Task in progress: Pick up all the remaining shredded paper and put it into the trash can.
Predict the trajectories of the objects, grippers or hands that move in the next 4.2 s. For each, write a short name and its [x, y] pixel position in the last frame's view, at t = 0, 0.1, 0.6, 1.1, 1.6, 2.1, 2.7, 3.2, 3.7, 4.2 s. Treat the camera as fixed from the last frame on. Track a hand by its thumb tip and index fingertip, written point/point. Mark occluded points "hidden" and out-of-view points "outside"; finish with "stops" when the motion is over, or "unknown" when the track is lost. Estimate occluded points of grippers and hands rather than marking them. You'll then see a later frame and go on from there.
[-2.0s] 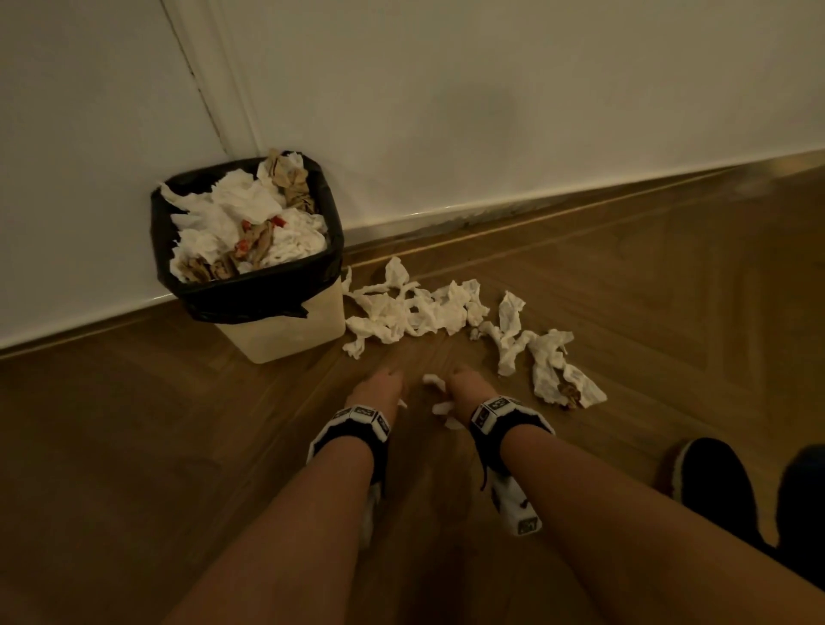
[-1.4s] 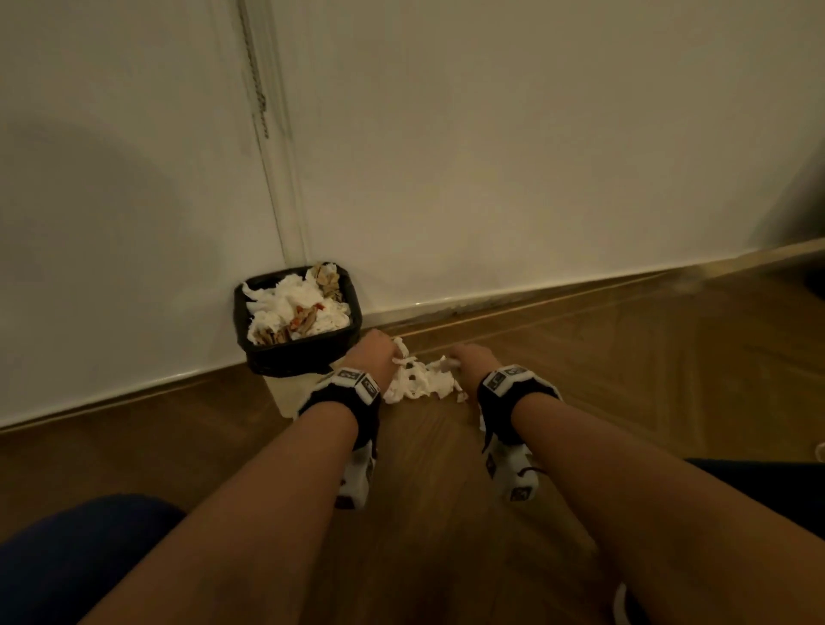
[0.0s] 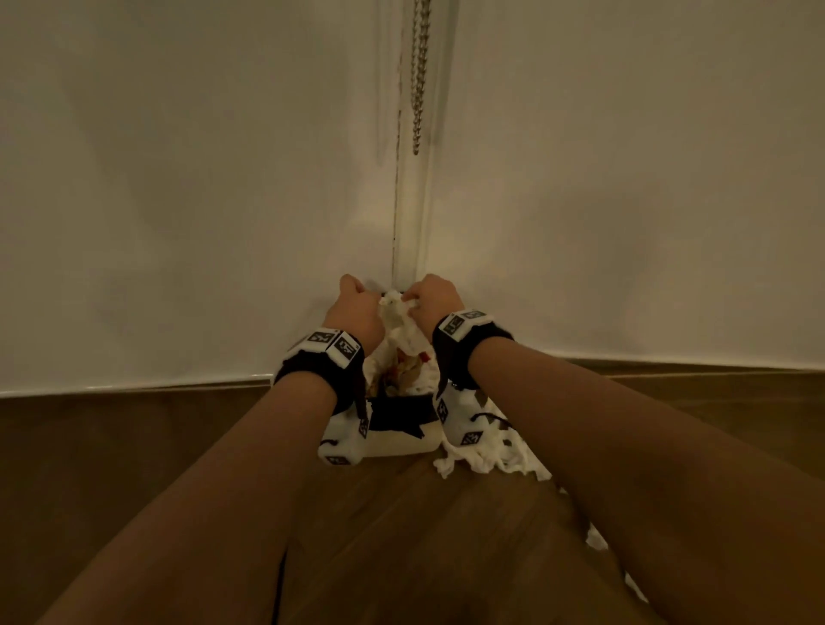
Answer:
small bunch of white paper shreds: [402, 309] [399, 322] [397, 332] hidden hidden hidden hidden hidden hidden hidden
stained crumpled white paper: [606, 548] [606, 548] [606, 548] [606, 548] [606, 548] [606, 548] [705, 598] outside outside [600, 589]
left hand: [372, 309]/[375, 300] [375, 323]/[377, 317] [380, 335]/[376, 320] [471, 375]/[474, 355] [812, 536]/[799, 498] [694, 569]/[687, 556] outside/[690, 592] [628, 619]/[643, 594] [602, 602]/[596, 587] [593, 593]/[579, 563]
right hand: [412, 300]/[405, 296] [405, 304]/[408, 301] [401, 324]/[403, 340] [609, 356]/[568, 355] outside [795, 600]/[776, 600] [726, 622]/[719, 593] [673, 623]/[674, 554] outside/[667, 617] outside/[622, 610]

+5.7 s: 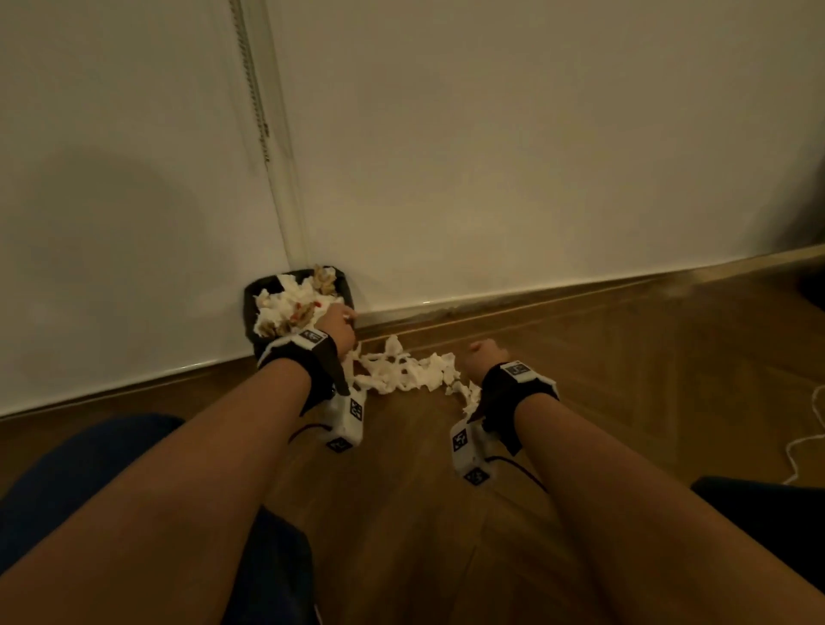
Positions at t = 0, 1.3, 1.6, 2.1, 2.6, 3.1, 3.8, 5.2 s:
stained crumpled white paper: [347, 361] [286, 299] [288, 312] hidden hidden hidden hidden hidden
twisted white paper shred: [374, 379] [374, 379] [374, 379] [374, 379] [374, 379] [374, 379] [385, 398] [346, 428]
crumpled white paper shred: [393, 348] [393, 348] [393, 348] [393, 348] [393, 348] [393, 348] [393, 348] [405, 445]
left hand: [346, 331]/[351, 320] [296, 316]/[294, 309] [288, 329]/[293, 325] [280, 308]/[284, 311] [369, 347]/[375, 349] [371, 406]/[381, 382] [380, 408]/[374, 418] [337, 424]/[328, 415]
right hand: [469, 357]/[470, 350] [310, 319]/[310, 313] [290, 327]/[303, 337] [311, 320]/[307, 318] [432, 330]/[424, 331] [436, 390]/[425, 388] [428, 385]/[428, 387] [406, 439]/[407, 427]

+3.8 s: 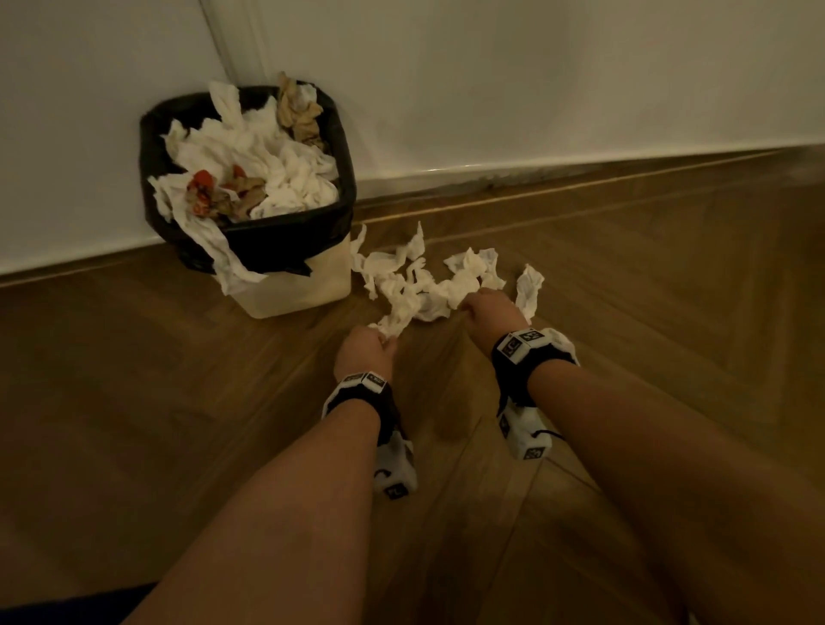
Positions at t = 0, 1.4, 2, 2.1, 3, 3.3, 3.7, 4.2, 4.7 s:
twisted white paper shred: [397, 316] [340, 358] [368, 398] [363, 361] hidden hidden hidden [186, 55] [236, 99]
crumpled white paper shred: [412, 251] [414, 378] [456, 390] [463, 379] [431, 290] [360, 209] [325, 175] [279, 145] [261, 142]
oblong white paper shred: [446, 294] [458, 313] stops
left hand: [391, 332]/[381, 341] [328, 354]/[316, 336] [356, 371]/[351, 346] [360, 367]/[362, 346] [196, 291]/[175, 291] [221, 209]/[161, 219] [215, 181]/[192, 175] [165, 88]/[161, 60] [219, 131]/[206, 111]
right hand: [466, 307]/[462, 306] [427, 378]/[426, 356] [459, 394]/[461, 384] [468, 383]/[474, 383] [451, 270]/[437, 246] [359, 199]/[359, 180] [313, 177]/[322, 150] [268, 140]/[279, 123] [286, 200]/[243, 152]

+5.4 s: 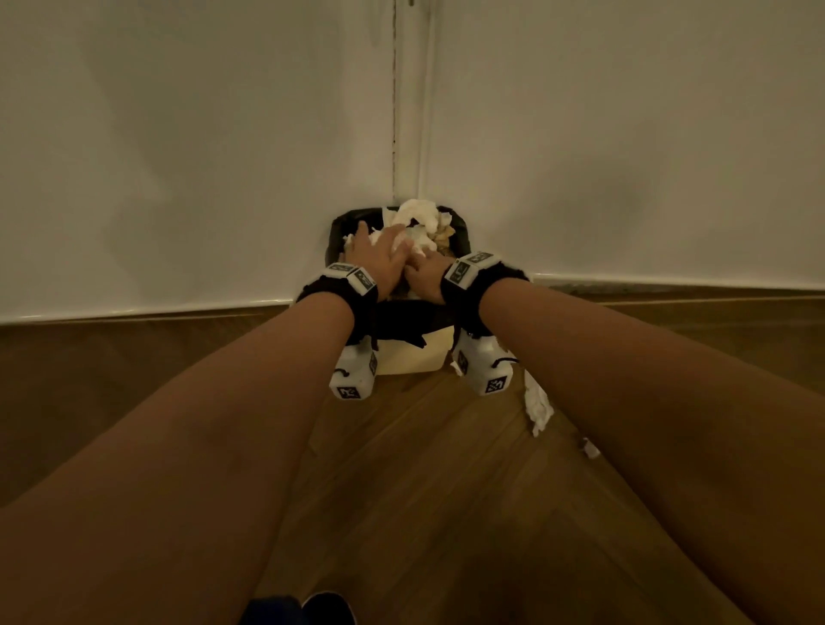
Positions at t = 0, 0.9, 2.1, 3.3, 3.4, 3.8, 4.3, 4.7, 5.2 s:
oblong white paper shred: [538, 405] [538, 405] [540, 427] [565, 178] [515, 180] [382, 214] [378, 235] [379, 251] [359, 248]
curved white paper strip: [631, 450] [631, 450] [604, 448] [687, 198] [623, 201] [504, 242] [424, 243] [435, 245] [448, 247]
left hand: [406, 242]/[399, 226] [579, 340]/[589, 299] [539, 423]/[536, 416] [569, 172]/[569, 163] [520, 174]/[522, 169] [395, 208]/[391, 203] [385, 252]/[385, 255] [393, 285]/[391, 286] [414, 257]/[404, 268]
right hand: [393, 278]/[397, 253] [649, 359]/[655, 331] [602, 454]/[594, 458] [689, 195]/[677, 183] [631, 200]/[615, 182] [519, 233]/[499, 233] [421, 261]/[434, 246] [407, 283]/[419, 275] [464, 258]/[461, 255]

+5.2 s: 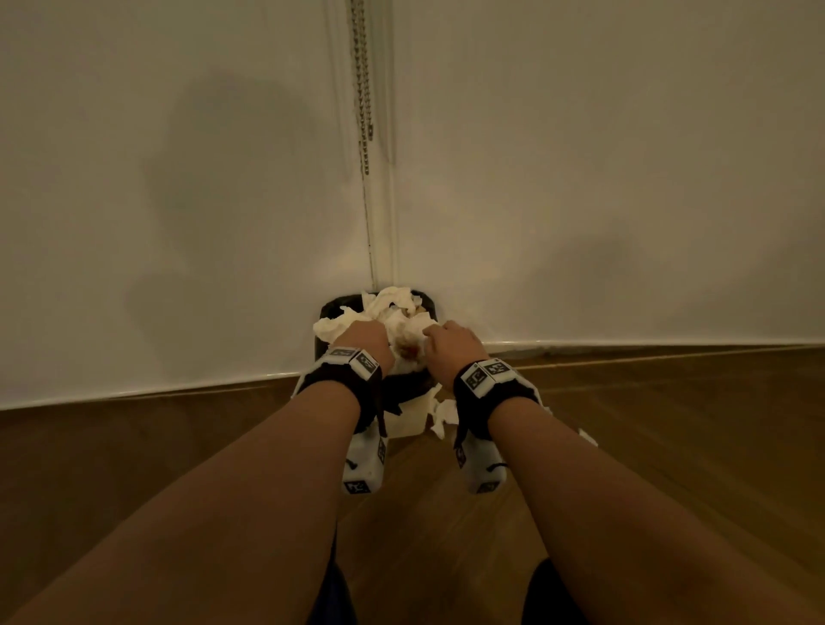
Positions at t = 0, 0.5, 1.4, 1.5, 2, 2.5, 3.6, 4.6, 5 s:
small white paper wad: [513, 437] [513, 437] [513, 437] [512, 438] [514, 432] [504, 490] [406, 303] hidden hidden
long twisted white paper strip: [588, 438] [588, 438] [577, 453] [579, 453] [558, 489] [555, 491] [506, 376] [373, 291] hidden
left hand: [386, 339]/[379, 347] [517, 345]/[511, 349] [520, 460]/[533, 439] [516, 467]/[523, 448] [529, 455]/[540, 434] [502, 487]/[495, 487] [389, 318]/[392, 303] [345, 318]/[349, 316] [352, 336]/[350, 333]
right hand: [427, 338]/[427, 333] [569, 362]/[565, 368] [556, 474]/[579, 446] [548, 479]/[575, 450] [548, 472]/[554, 458] [531, 502]/[552, 490] [510, 361]/[505, 363] [373, 287]/[379, 279] [359, 316]/[358, 312]

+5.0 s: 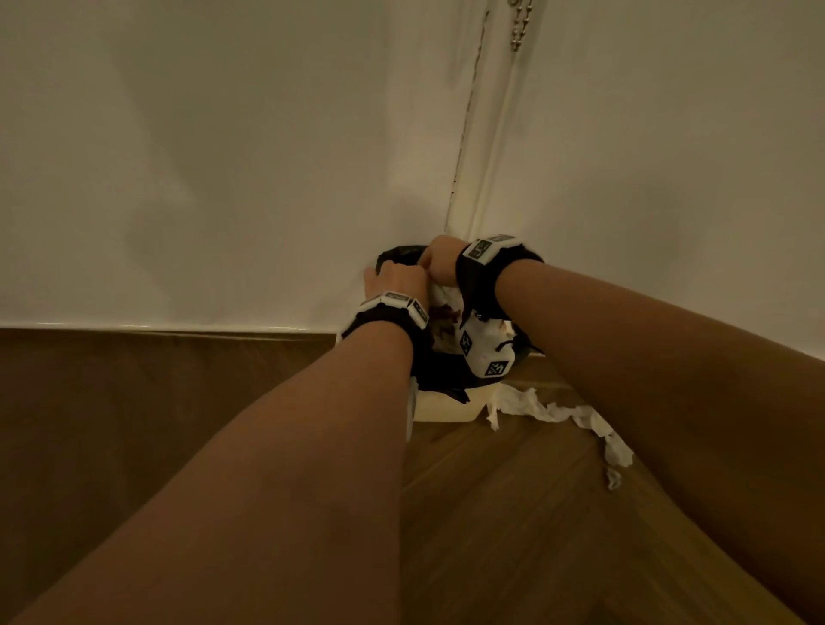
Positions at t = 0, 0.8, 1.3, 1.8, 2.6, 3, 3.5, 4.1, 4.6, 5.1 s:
crumpled white paper wad: [608, 438] [608, 438] [608, 438] [608, 438] [611, 451] [637, 478] [687, 447] [598, 381] [512, 317] [451, 323]
left hand: [415, 297]/[411, 293] [458, 227]/[468, 212] [603, 401]/[608, 396] [590, 429]/[592, 415] [584, 452]/[584, 441] [598, 483]/[597, 477] [613, 458]/[610, 451] [533, 322]/[537, 300] [416, 299]/[435, 292] [423, 321]/[425, 316]
right hand: [427, 273]/[422, 268] [549, 239]/[518, 235] [685, 370]/[661, 360] [614, 466]/[621, 425] [616, 464]/[610, 452] [636, 483]/[638, 476] [677, 459]/[666, 457] [673, 365]/[645, 342] [520, 338]/[506, 312] [463, 317]/[463, 322]

